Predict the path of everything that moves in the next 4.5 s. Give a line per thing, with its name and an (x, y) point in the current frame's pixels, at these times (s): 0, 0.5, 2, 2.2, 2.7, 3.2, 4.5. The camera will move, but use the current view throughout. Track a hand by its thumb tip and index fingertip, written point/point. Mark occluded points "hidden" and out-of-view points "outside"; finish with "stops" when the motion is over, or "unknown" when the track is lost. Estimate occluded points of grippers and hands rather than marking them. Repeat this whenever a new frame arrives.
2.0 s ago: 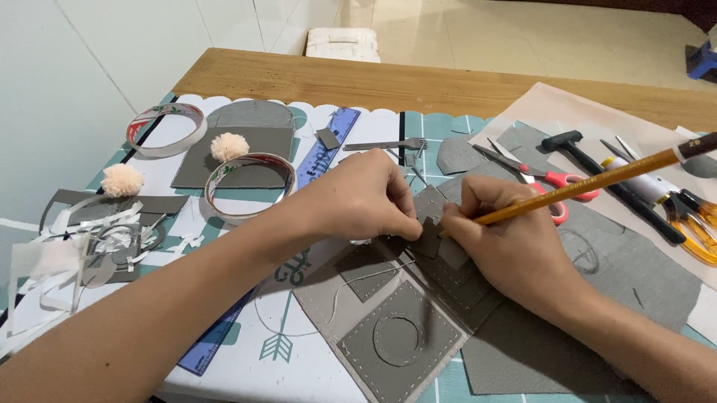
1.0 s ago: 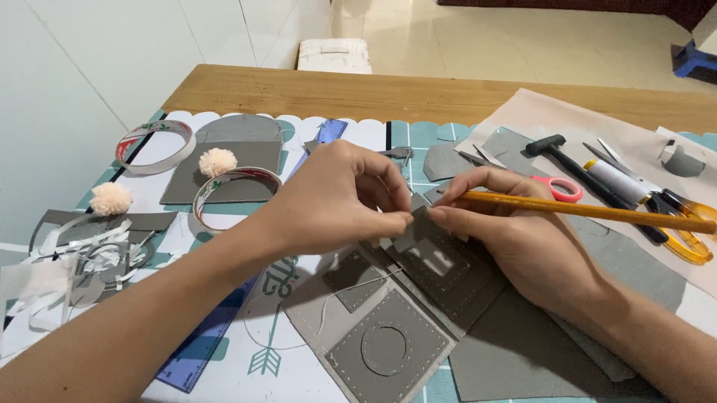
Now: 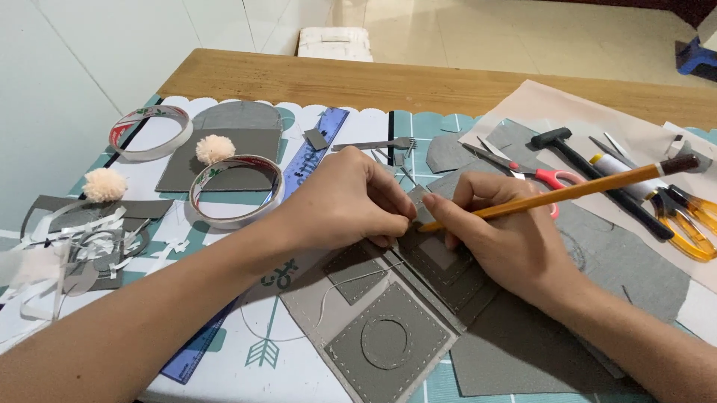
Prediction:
yellow pencil: (560, 195) (557, 188) (561, 187) (567, 187) (567, 187) (571, 191) (577, 185)
right hand: (426, 197)/(456, 235) (424, 197)/(451, 235) (439, 205)/(465, 239) (438, 194)/(469, 233) (441, 202)/(472, 234) (442, 194)/(473, 231) (451, 197)/(486, 225)

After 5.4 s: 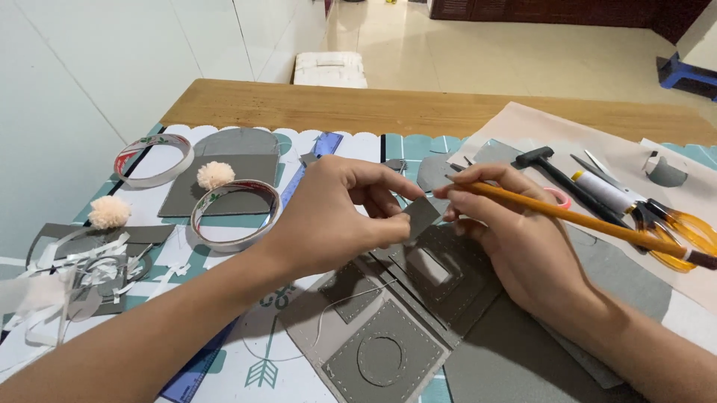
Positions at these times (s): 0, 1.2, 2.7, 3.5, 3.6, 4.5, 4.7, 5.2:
yellow pencil: (577, 218) (576, 219) (515, 194) (510, 190) (507, 189) (514, 188) stops
small gray leather rectangle: (419, 218) (404, 201) (404, 251) stops
left hand: (400, 225)/(423, 204) (390, 204)/(401, 204) (388, 247)/(401, 251) stops
right hand: (454, 197)/(458, 185) (461, 186)/(449, 172) (416, 231)/(443, 250) (417, 231)/(445, 252) (416, 232)/(442, 252) (418, 230)/(444, 251) stops

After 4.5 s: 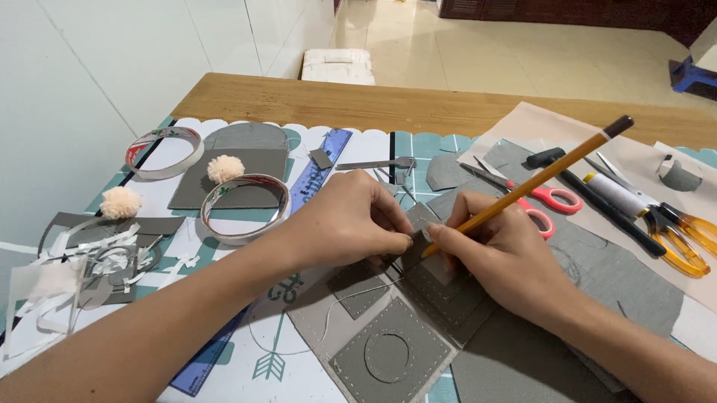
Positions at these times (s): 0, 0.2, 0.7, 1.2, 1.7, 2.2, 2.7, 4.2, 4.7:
yellow pencil: (529, 187) (527, 184) (530, 185) (531, 183) (537, 180) (625, 207) (524, 228) (560, 230) (560, 230)
small gray leather rectangle: (416, 249) (415, 249) (416, 249) (416, 249) (417, 248) (419, 220) (419, 210) (405, 186) (394, 167)
needle with white thread: (348, 296) (348, 296) (348, 296) (348, 296) (348, 296) (348, 296) (348, 296) (345, 294) (374, 285)
left hand: (402, 244)/(412, 244) (401, 243)/(411, 246) (401, 243)/(411, 247) (400, 244)/(410, 248) (401, 243)/(409, 246) (409, 213)/(413, 215) (411, 202)/(411, 206) (404, 180)/(400, 182) (390, 159)/(388, 161)
right hand: (429, 227)/(454, 250) (431, 226)/(458, 248) (431, 223)/(457, 247) (435, 225)/(459, 246) (434, 217)/(460, 237) (490, 177)/(506, 180) (525, 183)/(490, 181) (387, 288)/(383, 277) (426, 257)/(430, 264)

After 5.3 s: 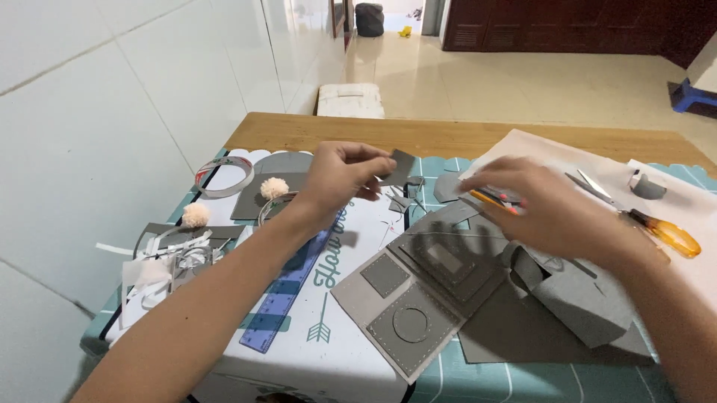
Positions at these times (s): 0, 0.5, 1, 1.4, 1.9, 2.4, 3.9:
small gray leather rectangle: (398, 168) (381, 149) (391, 150) (422, 179) (444, 192) (424, 177) (448, 186)
needle with white thread: (448, 234) (447, 216) (446, 193) (466, 176) (453, 176) (444, 191) (449, 195)
left hand: (396, 164)/(394, 163) (377, 147)/(374, 142) (389, 159)/(386, 143) (420, 183)/(410, 161) (441, 193)/(462, 193) (424, 184)/(423, 174) (420, 199)/(437, 195)
right hand: (475, 204)/(454, 196) (388, 233)/(390, 231) (466, 171)/(447, 147) (470, 176)/(465, 196) (457, 187)/(444, 195) (450, 190)/(442, 207) (453, 200)/(434, 195)

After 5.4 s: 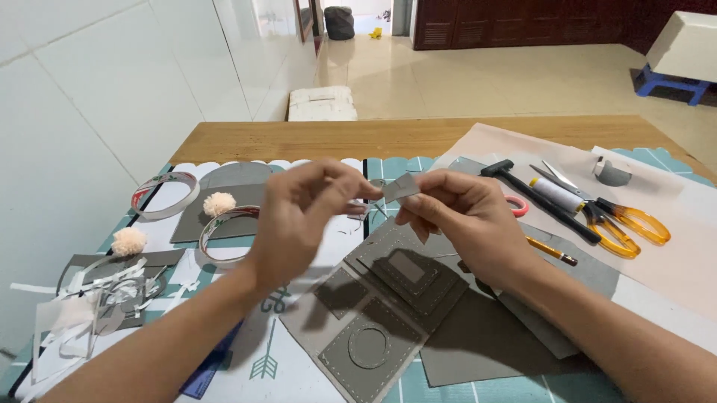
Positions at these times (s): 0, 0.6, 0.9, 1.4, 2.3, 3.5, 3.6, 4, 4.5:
small gray leather rectangle: (400, 188) (390, 201) (393, 212) (385, 211) (390, 219) (323, 157) (326, 157) (374, 182) (372, 178)
needle with white thread: (401, 189) (408, 204) (398, 206) (382, 209) (392, 199) (386, 194) (386, 198) (385, 206) (380, 208)
left hand: (356, 180)/(373, 190) (383, 206)/(390, 198) (384, 213)/(390, 216) (387, 214)/(389, 209) (377, 222)/(385, 210) (317, 156)/(317, 150) (319, 156)/(321, 150) (372, 187)/(373, 166) (368, 180)/(370, 164)
right hand: (409, 196)/(397, 197) (404, 203)/(388, 199) (403, 210)/(385, 202) (393, 217)/(383, 202) (407, 199)/(409, 211) (414, 203)/(399, 190) (406, 213)/(394, 200) (400, 210)/(393, 199) (393, 221)/(385, 227)

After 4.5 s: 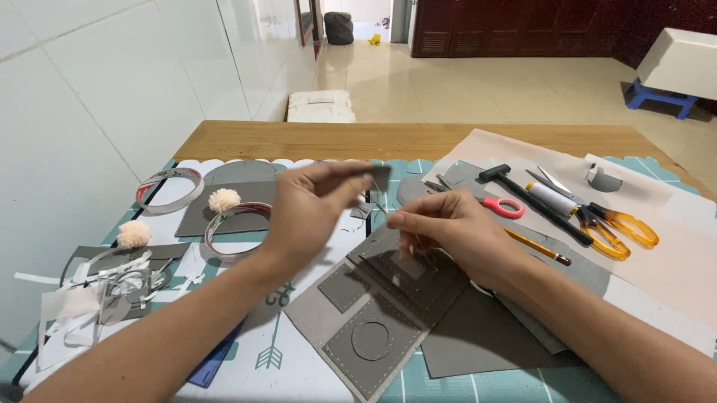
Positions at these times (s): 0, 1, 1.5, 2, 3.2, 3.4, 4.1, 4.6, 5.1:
small gray leather rectangle: (376, 177) (380, 188) (382, 197) (383, 198) (386, 208) (398, 214) (391, 205) (403, 221) (400, 220)
needle with white thread: (383, 206) (399, 192) (394, 197) (395, 201) (394, 207) (392, 238) (394, 235) (406, 233) (442, 200)
left hand: (373, 178)/(375, 163) (373, 191)/(370, 178) (379, 198)/(376, 188) (379, 197)/(380, 187) (375, 203)/(386, 194) (388, 210)/(401, 200) (381, 196)/(395, 190) (393, 210)/(403, 200) (392, 213)/(399, 203)
right hand: (395, 219)/(387, 225) (423, 189)/(408, 179) (409, 209)/(394, 208) (407, 212)/(393, 205) (407, 219)/(393, 217) (407, 219)/(394, 221) (403, 202)/(393, 220) (408, 205)/(393, 214) (502, 147)/(502, 155)

